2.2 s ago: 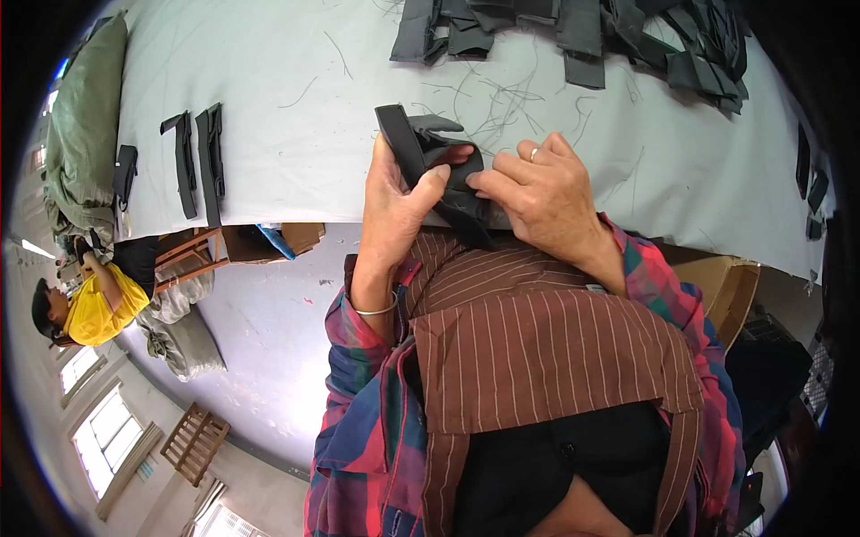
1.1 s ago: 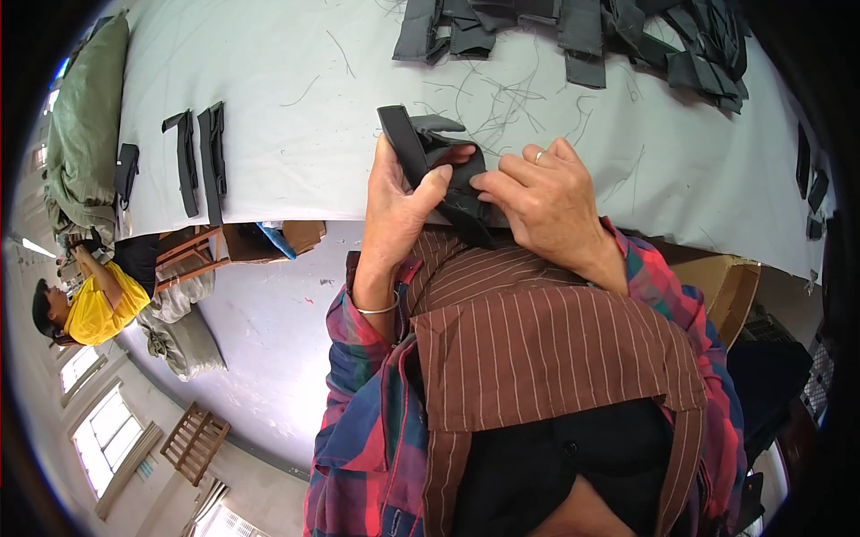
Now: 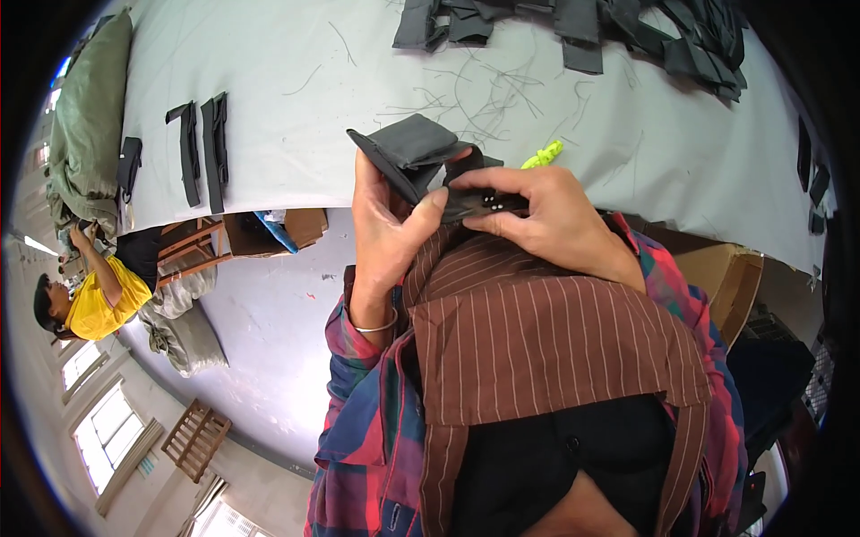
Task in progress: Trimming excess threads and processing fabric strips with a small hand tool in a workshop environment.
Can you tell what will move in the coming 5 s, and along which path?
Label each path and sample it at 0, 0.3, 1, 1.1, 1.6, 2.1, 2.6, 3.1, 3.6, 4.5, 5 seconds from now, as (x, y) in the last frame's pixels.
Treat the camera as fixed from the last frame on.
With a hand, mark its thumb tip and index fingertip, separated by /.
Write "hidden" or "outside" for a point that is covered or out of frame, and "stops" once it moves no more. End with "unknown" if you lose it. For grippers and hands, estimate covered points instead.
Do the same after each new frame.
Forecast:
dark gray fabric strip: (419, 164) (408, 161) (399, 158) (390, 157) (389, 129) (413, 136) (412, 136) (266, 189) (195, 143) (189, 156) (189, 156)
thread snips with neon yellow cord: (492, 203) (504, 204) (497, 226) (507, 231) (490, 145) (475, 143) (541, 174) (530, 162) (517, 148) (515, 132) outside
left hand: (441, 192)/(408, 132) (434, 190)/(402, 132) (420, 192)/(376, 130) (411, 192)/(368, 131) (411, 155)/(371, 104) (443, 163)/(388, 116) (429, 158)/(377, 115) (244, 178)/(231, 154) (194, 131)/(166, 135) outside outside
right hand: (481, 217)/(469, 187) (493, 217)/(490, 211) (499, 220)/(500, 212) (505, 226)/(506, 221) (458, 155)/(454, 148) (461, 153)/(454, 144) (515, 180)/(537, 188) (428, 169)/(419, 159) (490, 120)/(506, 179) (482, 143)/(481, 162) outside

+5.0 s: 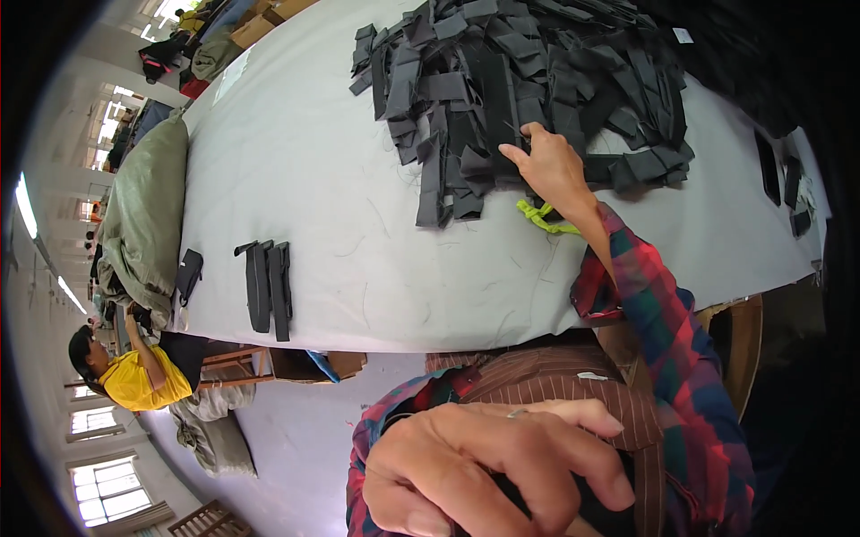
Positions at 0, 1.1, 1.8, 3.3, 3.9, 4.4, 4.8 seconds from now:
dark gray fabric strip: (500, 105) (439, 249) (422, 282) (439, 306) (446, 317) (472, 292) (451, 277)
thread snips with neon yellow cord: (524, 138) (492, 287) hidden (483, 251) (456, 273) (472, 263) (485, 255)
left hand: outside (433, 243)/(437, 222) (392, 284)/(406, 254) (405, 300)/(436, 281) (412, 305)/(441, 278) (454, 318)/(480, 299) (455, 317)/(466, 295)
right hand: (508, 146)/(526, 133) (471, 296)/(478, 282) (450, 217)/(435, 204) (476, 254)/(469, 237) (456, 276)/(458, 266) (462, 228)/(453, 207) (479, 266)/(476, 240)

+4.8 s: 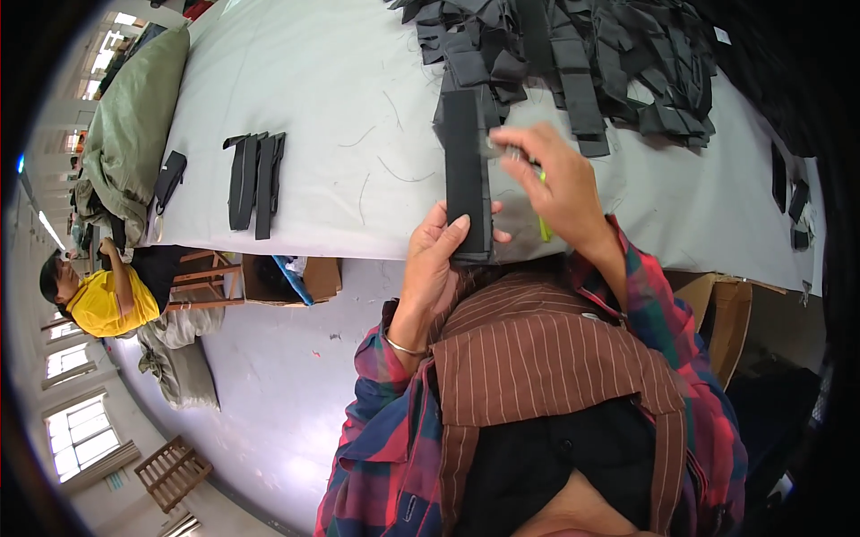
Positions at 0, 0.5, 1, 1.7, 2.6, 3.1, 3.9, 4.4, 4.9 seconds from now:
dark gray fabric strip: (468, 175) (475, 174) (450, 171) (453, 169) (435, 176) (446, 183) (460, 194) (454, 199) (461, 190)
thread snips with neon yellow cord: (512, 153) (492, 193) (512, 192) (537, 161) (498, 216) (499, 210) (500, 196) (501, 166) (509, 150)
left hand: (469, 216)/(481, 197) (473, 215)/(479, 201) (446, 208)/(456, 192) (457, 214)/(463, 193) (440, 215)/(447, 176) (457, 235)/(457, 179) (462, 227)/(471, 199) (439, 220)/(452, 204) (450, 216)/(455, 207)
right hand: (504, 163)/(504, 136) (496, 197)/(492, 181) (510, 205)/(504, 183) (517, 177)/(518, 161) (493, 231)/(491, 211) (498, 218)/(492, 199) (488, 201)/(479, 181) (480, 171)/(480, 176) (489, 157)/(485, 159)

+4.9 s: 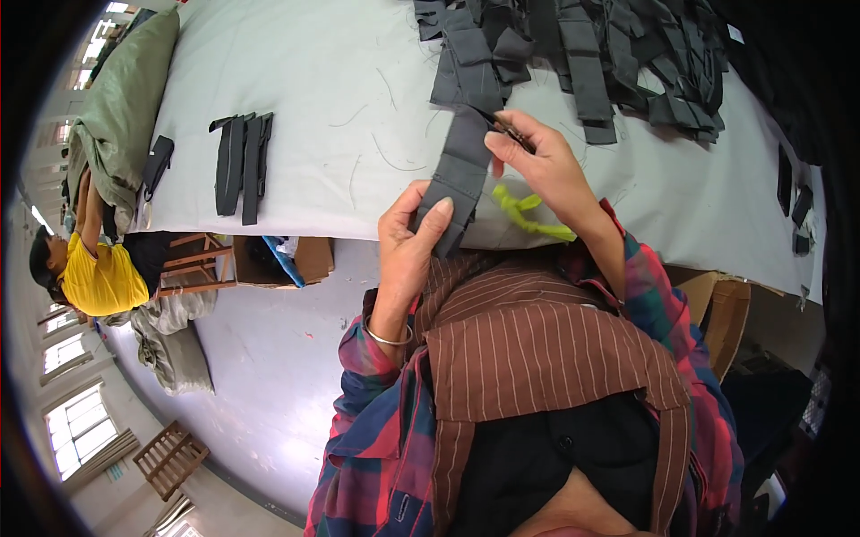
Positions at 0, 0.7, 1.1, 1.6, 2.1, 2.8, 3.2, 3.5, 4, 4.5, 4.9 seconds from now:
dark gray fabric strip: (458, 175) (455, 179) (461, 173) (464, 176) (465, 173) (462, 175) (428, 151) (437, 153) (438, 158) (463, 160) (460, 159)
thread snips with neon yellow cord: (511, 133) (486, 186) (484, 183) (482, 182) (483, 181) (488, 177) (481, 181) (482, 178) (488, 163) (507, 165) (491, 174)
left hand: (446, 202)/(451, 191) (441, 201)/(437, 185) (452, 206)/(446, 196) (455, 209)/(451, 198) (457, 209)/(453, 194) (454, 210)/(448, 202) (427, 209)/(426, 199) (434, 211)/(426, 203) (445, 214)/(439, 210) (492, 223)/(474, 208) (486, 213)/(470, 199)
right hand: (488, 141)/(484, 141) (489, 192)/(484, 179) (486, 189)/(483, 178) (487, 186)/(486, 176) (488, 184)/(487, 176) (484, 181)/(480, 170) (476, 186)/(479, 174) (475, 185)/(480, 173) (467, 174)/(481, 174) (489, 169)/(496, 173) (493, 178)/(499, 174)

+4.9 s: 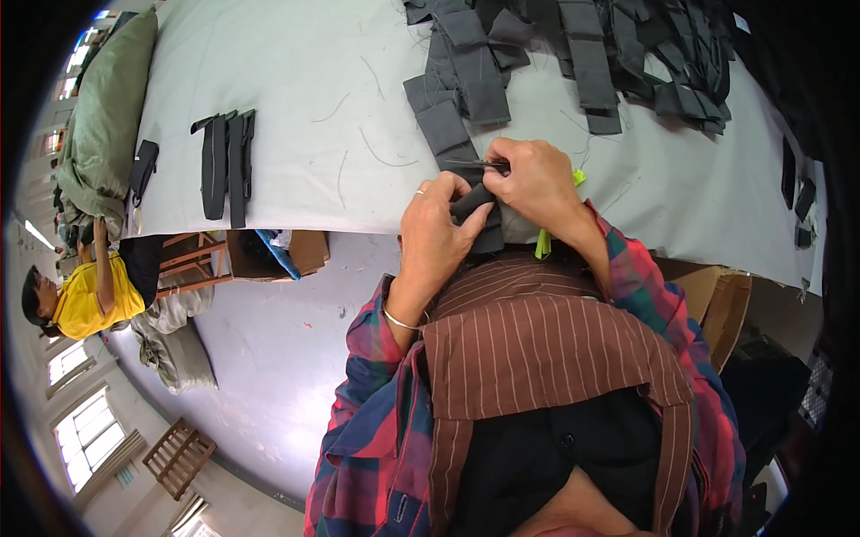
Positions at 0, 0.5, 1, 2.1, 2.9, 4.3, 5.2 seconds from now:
dark gray fabric strip: (453, 150) (454, 152) (443, 156) (433, 168) (434, 171) (443, 153) (420, 165)
thread snips with neon yellow cord: (486, 165) (493, 163) (485, 163) (489, 192) (476, 203) (478, 201) (479, 191)
left hand: (482, 207)/(465, 192) (488, 215)/(475, 217) (489, 209)/(473, 213) (455, 227)/(444, 226) (461, 227)/(436, 198) (456, 225)/(438, 243) (422, 210)/(436, 181)
right hand: (488, 170)/(495, 165) (490, 168)/(494, 159) (488, 170)/(492, 160) (495, 205)/(484, 188) (481, 212)/(471, 193) (482, 206)/(482, 191) (473, 206)/(468, 178)

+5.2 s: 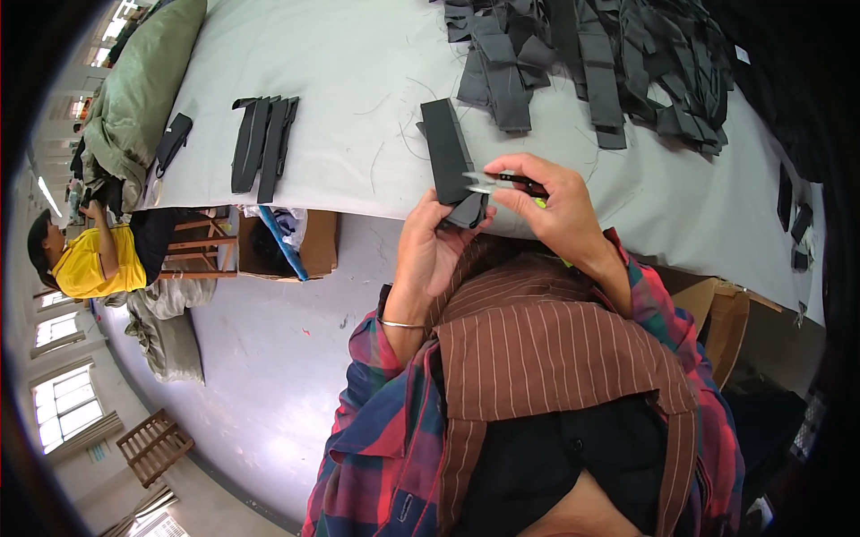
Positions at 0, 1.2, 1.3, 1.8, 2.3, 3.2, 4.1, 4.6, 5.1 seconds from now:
dark gray fabric strip: (450, 161) (475, 171) (476, 171) (473, 167) (465, 150) (486, 119) (450, 100) (432, 112) (441, 113)
thread snips with neon yellow cord: (503, 183) (520, 182) (520, 190) (526, 226) (544, 214) (567, 185) (539, 151) (530, 161) (533, 165)
left hand: (448, 200)/(462, 178) (483, 203)/(479, 182) (482, 202)/(479, 182) (481, 204)/(476, 179) (478, 193)/(460, 152) (478, 153)/(464, 107) (457, 139)/(446, 103) (441, 150)/(432, 116) (449, 148)/(442, 114)
right hand: (496, 196)/(494, 170) (514, 191)/(516, 175) (522, 195)/(524, 178) (524, 234)/(526, 220) (536, 220)/(538, 204) (553, 191)/(562, 176) (531, 160)/(537, 146) (525, 169)/(530, 156) (526, 174)/(532, 160)

